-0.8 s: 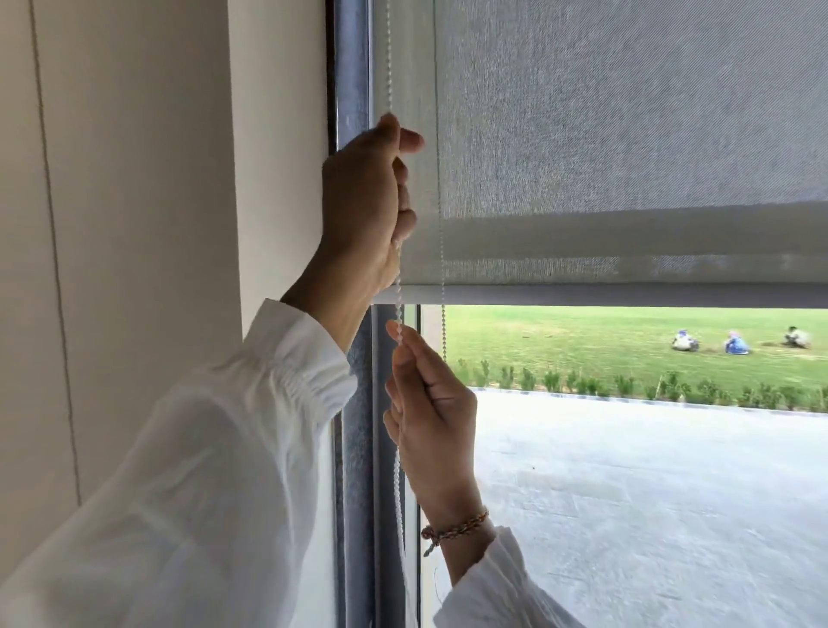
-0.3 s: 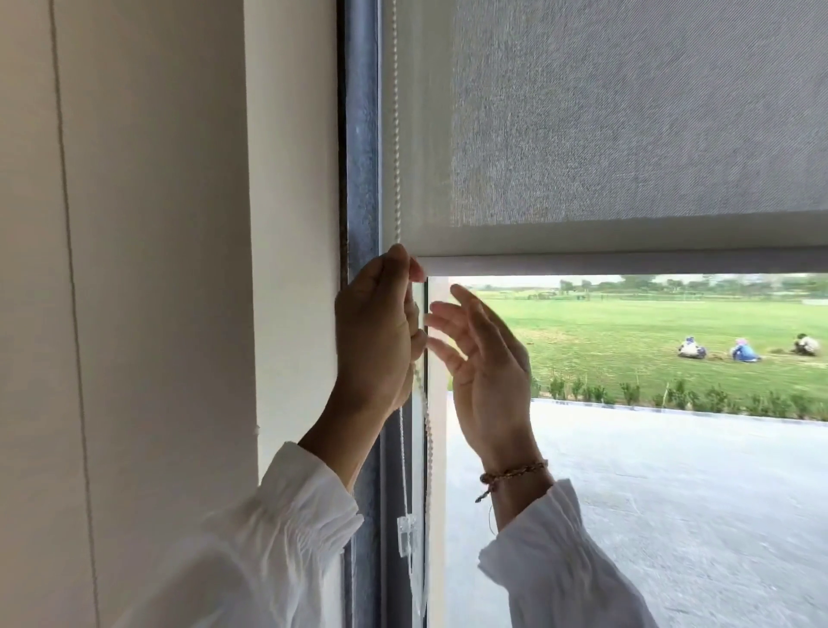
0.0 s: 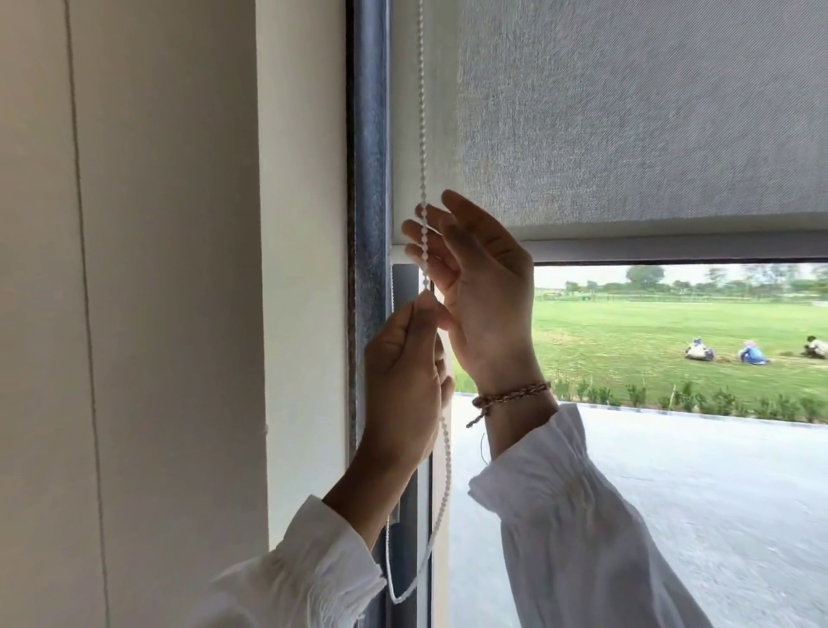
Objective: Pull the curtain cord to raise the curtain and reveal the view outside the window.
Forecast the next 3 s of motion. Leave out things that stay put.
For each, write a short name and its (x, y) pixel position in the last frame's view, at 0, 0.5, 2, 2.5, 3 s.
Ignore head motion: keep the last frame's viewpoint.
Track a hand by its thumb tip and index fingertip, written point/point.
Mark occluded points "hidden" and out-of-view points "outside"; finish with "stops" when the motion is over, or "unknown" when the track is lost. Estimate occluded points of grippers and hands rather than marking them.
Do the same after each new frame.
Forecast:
white beaded blind cord: (427, 282) (429, 311) (440, 326) (431, 344) (428, 343)
grey roller blind: (615, 129) (616, 126) (647, 99) (633, 101) (623, 106)
left hand: (434, 300)/(448, 340) (428, 334)/(449, 382) (440, 378)/(454, 416) (438, 370)/(456, 432) (430, 379)/(454, 427)
right hand: (437, 222)/(435, 194) (424, 194)/(410, 181) (448, 214)/(427, 196) (435, 235)/(417, 216) (434, 234)/(419, 215)

